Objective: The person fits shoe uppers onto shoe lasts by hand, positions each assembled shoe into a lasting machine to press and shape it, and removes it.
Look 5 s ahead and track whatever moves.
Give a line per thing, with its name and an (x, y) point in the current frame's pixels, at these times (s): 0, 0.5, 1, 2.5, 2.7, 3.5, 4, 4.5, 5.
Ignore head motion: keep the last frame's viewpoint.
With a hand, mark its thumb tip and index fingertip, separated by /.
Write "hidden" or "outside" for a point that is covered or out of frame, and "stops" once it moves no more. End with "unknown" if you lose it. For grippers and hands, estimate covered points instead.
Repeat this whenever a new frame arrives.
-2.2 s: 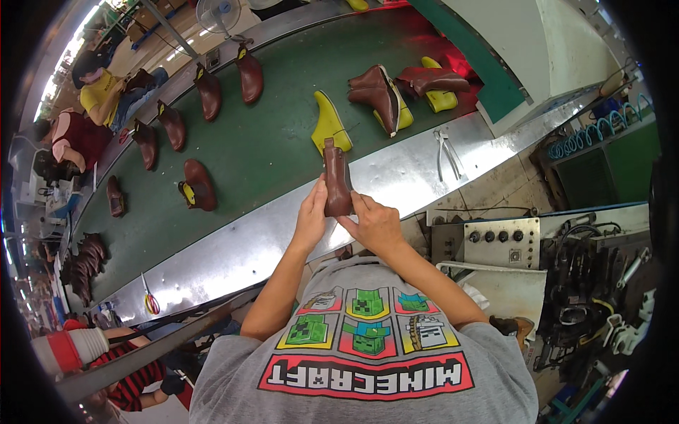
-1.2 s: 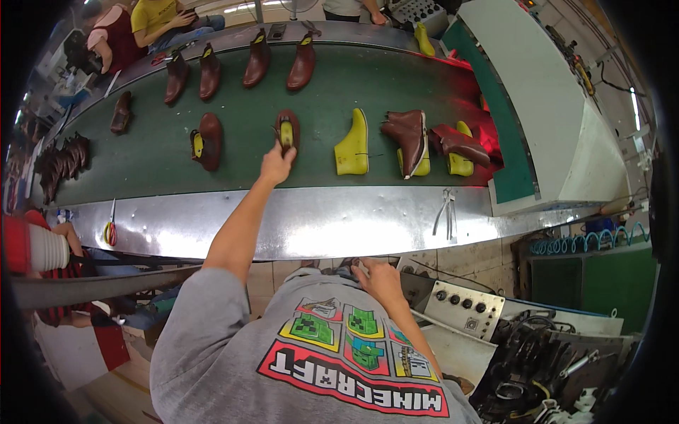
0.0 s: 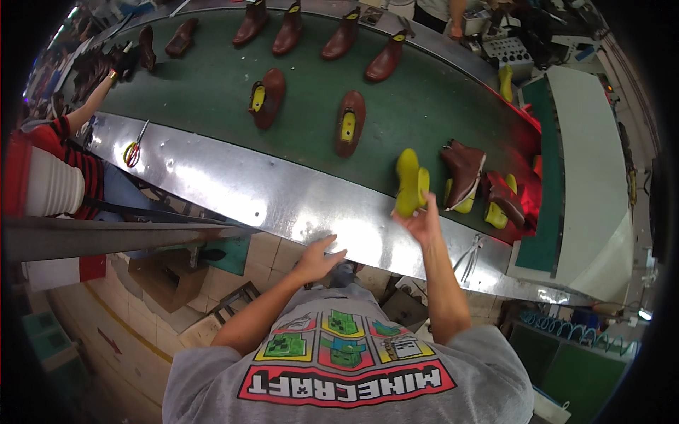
yellow shoe last: (411, 183) (401, 234) (420, 262) (407, 259) (400, 254) (442, 267) (442, 267) (442, 267) (425, 270)
brown leather boot upper: (463, 172) (463, 172) (463, 172) (463, 172) (463, 172) (465, 248) (394, 292) (396, 304) (397, 265)
left hand: (351, 256)/(343, 236) (419, 188)/(417, 190) (466, 239)/(465, 235) (428, 230)/(419, 230) (412, 233)/(401, 222) (514, 245)/(524, 223) (413, 258)/(411, 253) (418, 289)/(424, 282) (425, 260)/(424, 254)
right hand: (426, 194)/(413, 195) (387, 318)/(417, 270) (399, 303)/(416, 294) (418, 286)/(407, 280) (427, 275)/(428, 274) (515, 242)/(530, 230) (427, 327)/(415, 313) (406, 335)/(402, 316) (399, 296)/(396, 282)

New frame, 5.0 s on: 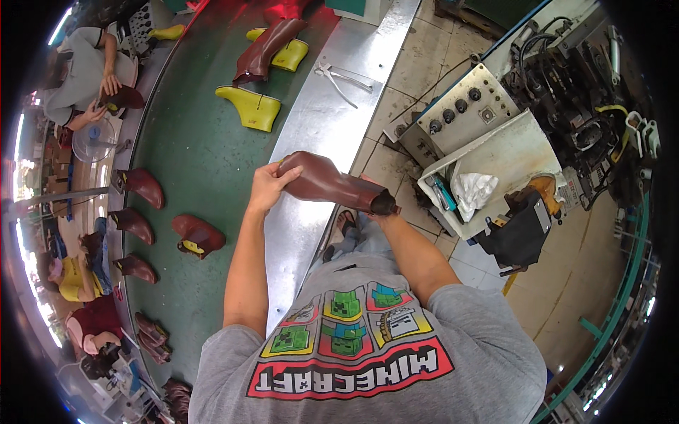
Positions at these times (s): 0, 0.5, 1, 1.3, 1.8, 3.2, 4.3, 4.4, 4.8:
yellow shoe last: (312, 184) (330, 182) (327, 179) (314, 188) (296, 221) (564, 328) (628, 239) (628, 218) (620, 180)
brown leather boot upper: (332, 183) (327, 183) (321, 179) (306, 185) (303, 206) (518, 278) (578, 214) (585, 190) (586, 153)
left hand: (309, 173)/(307, 168) (296, 164)/(292, 165) (296, 156)/(286, 165) (262, 162)/(265, 166) (258, 186)/(270, 186) (573, 258)/(560, 238) (620, 177)/(606, 172) (618, 161)/(601, 160) (601, 134)/(590, 134)
right hand: (375, 178)/(359, 178) (363, 180)/(356, 181) (370, 174)/(363, 180) (355, 176)/(352, 186) (355, 195)/(338, 205) (556, 266)/(548, 260) (597, 213)/(589, 202) (605, 195)/(596, 183) (608, 163)/(598, 153)

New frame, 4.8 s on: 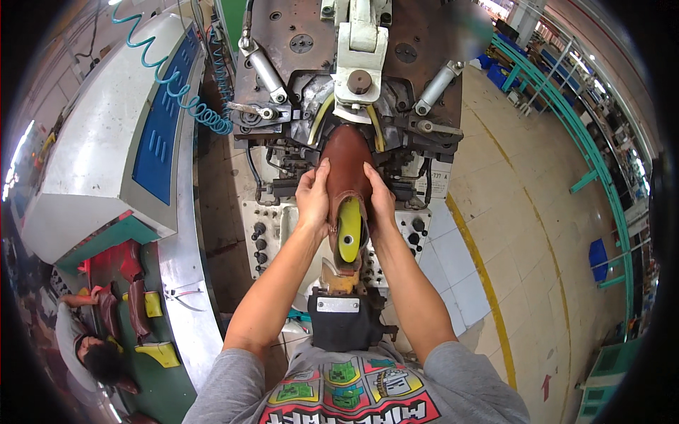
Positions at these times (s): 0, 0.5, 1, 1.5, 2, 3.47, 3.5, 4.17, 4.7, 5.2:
left hand: (330, 161)/(332, 168) (331, 159)/(330, 168) (330, 155)/(337, 167) (328, 177)/(339, 190) (323, 190)/(337, 196) (327, 171)/(347, 175) (326, 171)/(347, 175) (267, 230)/(259, 230) (279, 256)/(266, 241) (277, 257)/(255, 247)
right hand: (372, 166)/(363, 166) (371, 167)/(359, 171) (371, 164)/(361, 175) (377, 180)/(365, 186) (377, 189)/(362, 192) (378, 180)/(364, 182) (378, 180)/(363, 182) (370, 208)/(361, 207) (369, 217)/(359, 213) (369, 217)/(359, 216)

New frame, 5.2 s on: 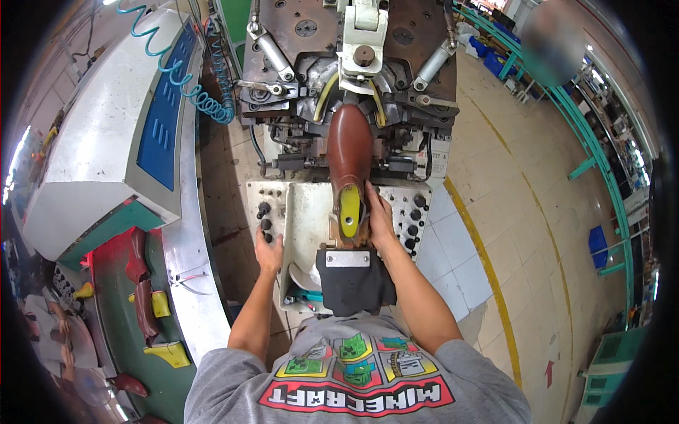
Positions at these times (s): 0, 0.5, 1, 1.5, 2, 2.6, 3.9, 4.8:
yellow shoe last: (350, 184) (357, 189) (376, 167) (362, 169) (376, 178) (372, 167) (362, 153) (370, 158)
brown leather boot upper: (350, 167) (353, 170) (370, 156) (356, 159) (368, 168) (367, 156) (357, 145) (365, 160)
left hand: (282, 234)/(260, 225) outside outside outside (291, 326)/(298, 324) (306, 364)/(306, 364) (310, 396)/(310, 396) (288, 374)/(284, 370)
right hand: (373, 187)/(363, 188) (376, 180)/(356, 183) (389, 175)/(377, 173) (378, 171)/(364, 170) (387, 180)/(377, 179) (387, 171)/(373, 169) (380, 160)/(366, 157) (402, 164)/(383, 162)

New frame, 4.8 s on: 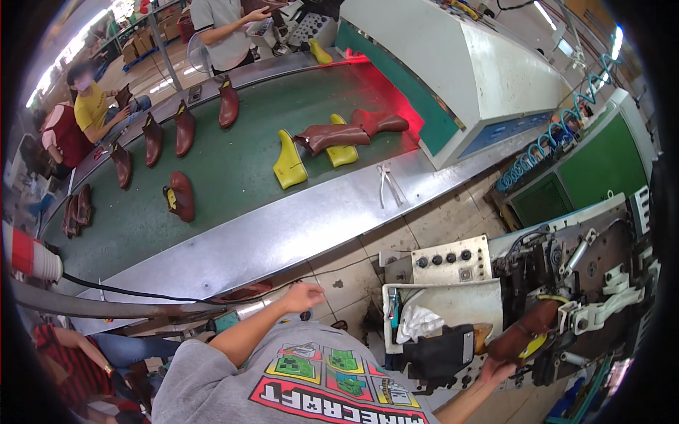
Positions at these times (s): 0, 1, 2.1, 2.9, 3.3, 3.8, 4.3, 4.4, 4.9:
yellow shoe last: (525, 334) (288, 239) (303, 201) (313, 179) (308, 167) (304, 188) (283, 210) (283, 215) (264, 209)
brown leather boot upper: (523, 331) (294, 234) (306, 203) (316, 180) (310, 168) (305, 190) (285, 215) (285, 221) (267, 215)
left hand: (330, 301)/(327, 293) (287, 186)/(296, 174) (316, 227)/(296, 190) (324, 201)/(313, 169) (317, 193)/(303, 165) (320, 219)/(285, 182) (290, 197)/(278, 195) (288, 200)/(277, 199) (255, 195)/(250, 191)
right hand: (525, 357)/(522, 343) (316, 270)/(312, 246) (324, 203)/(312, 222) (324, 202)/(326, 166) (320, 194)/(316, 171) (320, 224)/(322, 186) (300, 184)/(296, 192) (290, 178)/(284, 195) (299, 191)/(299, 199)

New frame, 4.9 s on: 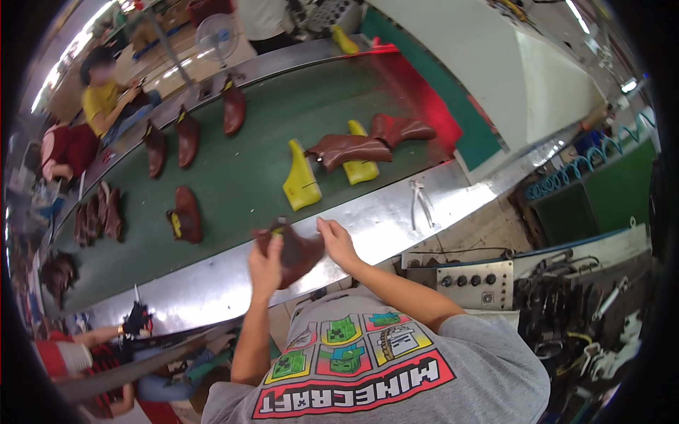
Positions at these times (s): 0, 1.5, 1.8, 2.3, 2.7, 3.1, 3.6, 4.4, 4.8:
yellow shoe last: (286, 252) (221, 196) stops
brown leather boot upper: (290, 255) (223, 194) stops
yellow shoe last: (300, 178) (282, 187) (264, 172) (317, 254) (343, 246) (340, 247) (300, 288) (307, 293) (356, 249)
left hand: (275, 237)/(269, 229) (292, 188)/(288, 187) (254, 205)/(256, 158) (281, 210)/(294, 205) (326, 207)/(324, 197) (326, 212)/(327, 206) (208, 256)/(250, 235) (234, 259)/(267, 240) (349, 214)/(345, 215)
right hand: (324, 225)/(324, 229) (386, 271)/(388, 270) (332, 253)/(298, 254) (352, 295)/(353, 257) (363, 278)/(376, 264) (364, 283)/(376, 272) (368, 281)/(357, 272) (369, 288)/(363, 290) (383, 264)/(370, 267)

